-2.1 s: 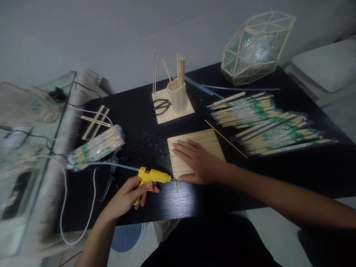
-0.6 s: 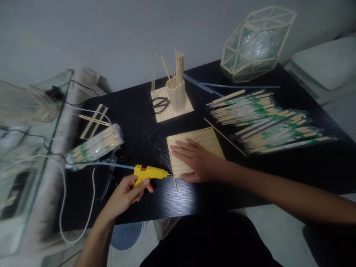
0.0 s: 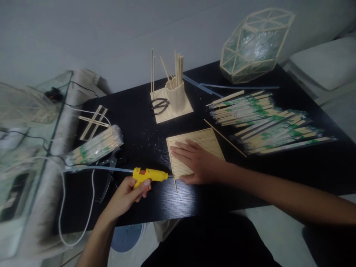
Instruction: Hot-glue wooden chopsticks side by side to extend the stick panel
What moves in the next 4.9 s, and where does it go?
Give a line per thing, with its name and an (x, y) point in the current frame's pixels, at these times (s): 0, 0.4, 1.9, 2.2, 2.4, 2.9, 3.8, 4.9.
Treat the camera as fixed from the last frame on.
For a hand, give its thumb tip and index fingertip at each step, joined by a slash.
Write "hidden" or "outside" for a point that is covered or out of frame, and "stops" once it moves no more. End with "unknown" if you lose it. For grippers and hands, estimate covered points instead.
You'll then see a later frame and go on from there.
yellow hot glue gun: (147, 176) (149, 176) (146, 169) (151, 177) (150, 173) (150, 172) (148, 162) (148, 158)
left hand: (151, 180)/(149, 194) (152, 181)/(145, 196) (150, 172)/(151, 187) (154, 181)/(151, 195) (155, 176)/(152, 192) (155, 174)/(150, 192) (154, 164)/(149, 182) (154, 160)/(148, 178)
right hand: (180, 178)/(170, 153) (180, 179)/(169, 154) (180, 179)/(169, 154) (181, 178)/(169, 154) (182, 178)/(170, 154) (181, 177)/(172, 151) (182, 178)/(179, 166) (182, 178)/(180, 168)

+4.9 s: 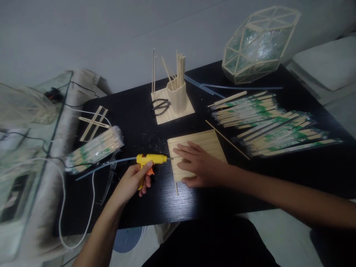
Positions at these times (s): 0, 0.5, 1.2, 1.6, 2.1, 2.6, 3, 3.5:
yellow hot glue gun: (149, 160) (147, 158) (151, 174) (152, 176) (152, 176) (149, 162) (147, 152) (148, 145)
long translucent glue stick: (107, 165) (106, 164) (107, 169) (108, 170) (107, 170) (106, 164) (105, 159) (105, 156)
left hand: (155, 162)/(150, 180) (154, 160)/(150, 176) (155, 177)/(152, 191) (156, 179)/(150, 197) (156, 179)/(150, 196) (156, 164)/(150, 179) (155, 152)/(150, 166) (154, 145)/(150, 159)

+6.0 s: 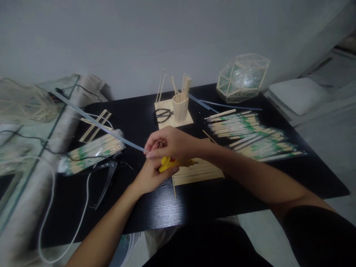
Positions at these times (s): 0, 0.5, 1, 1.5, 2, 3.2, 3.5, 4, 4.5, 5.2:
yellow hot glue gun: (169, 163) (165, 163) (161, 151) (149, 141) (152, 143) (152, 143) (149, 147) stops
long translucent glue stick: (99, 124) (99, 142) (103, 146) (105, 146) (108, 140) (109, 152) (103, 139) (105, 137) (112, 138) (113, 140)
left hand: (178, 168)/(175, 171) (175, 165)/(168, 171) (167, 156)/(161, 167) (156, 143)/(157, 153) (158, 147)/(152, 162) (161, 147)/(162, 152) (153, 149)/(152, 161) (153, 150)/(149, 162) (153, 149)/(148, 165) (153, 149)/(148, 166)
right hand: (146, 159)/(147, 155) (150, 158)/(148, 154) (187, 139)/(185, 138) (188, 152)/(185, 145) (189, 153)/(183, 147) (186, 157)/(181, 153) (188, 155)/(186, 150) (191, 155)/(183, 151) (187, 157)/(182, 151) (187, 156)/(183, 151)

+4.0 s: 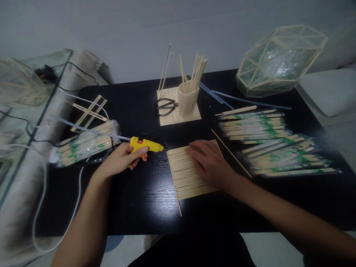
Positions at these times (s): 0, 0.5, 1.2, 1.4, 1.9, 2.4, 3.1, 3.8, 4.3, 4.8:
long translucent glue stick: (93, 132) (102, 133) (104, 135) (105, 135) (106, 133) (106, 132) (108, 132) (108, 132) (108, 131) (90, 132)
left hand: (150, 150)/(146, 161) (152, 147)/(145, 164) (152, 147)/(145, 165) (153, 148)/(144, 165) (153, 149)/(144, 165) (153, 148)/(144, 165) (155, 151)/(145, 167) (156, 154)/(145, 169) (155, 152)/(145, 166) (152, 151)/(146, 160)

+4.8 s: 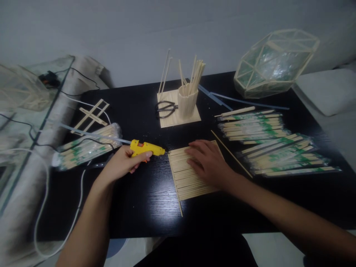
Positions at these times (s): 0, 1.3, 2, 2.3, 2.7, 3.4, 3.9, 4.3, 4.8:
yellow hot glue gun: (145, 148) (153, 152) (153, 156) (154, 161) stops
wooden chopstick panel: (199, 170) (203, 168) (204, 163) stops
long translucent glue stick: (92, 135) (109, 136) (111, 138) (117, 135) (117, 135) (117, 137) (121, 136) stops
left hand: (153, 153)/(146, 162) (159, 159)/(157, 166) (159, 164)/(155, 170) (159, 169)/(156, 172) (160, 170)/(158, 173) (161, 173)/(157, 176) (162, 171)/(155, 178) stops
right hand: (189, 159)/(185, 152) (195, 149)/(193, 143) (188, 168)/(184, 158) stops

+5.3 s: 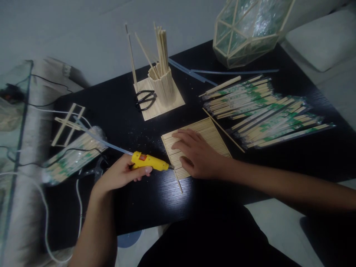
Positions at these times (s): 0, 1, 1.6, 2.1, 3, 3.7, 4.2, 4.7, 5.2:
yellow hot glue gun: (147, 162) (148, 162) (135, 142) (141, 143) (134, 140) (138, 143) (136, 142) stops
long translucent glue stick: (101, 140) (107, 140) (85, 160) (91, 163) (80, 156) (85, 148) (82, 147) (80, 152) (81, 153)
left hand: (153, 170)/(150, 172) (154, 171)/(151, 175) (145, 145)/(150, 148) (151, 146)/(155, 151) (142, 140)/(148, 151) (145, 142)/(149, 156) (143, 142)/(148, 155) stops
right hand: (184, 157)/(173, 150) (184, 157)/(173, 151) (182, 157)/(177, 158) (180, 158)/(179, 160) (179, 158)/(179, 161) (179, 158)/(178, 160) (180, 159)/(178, 159) stops

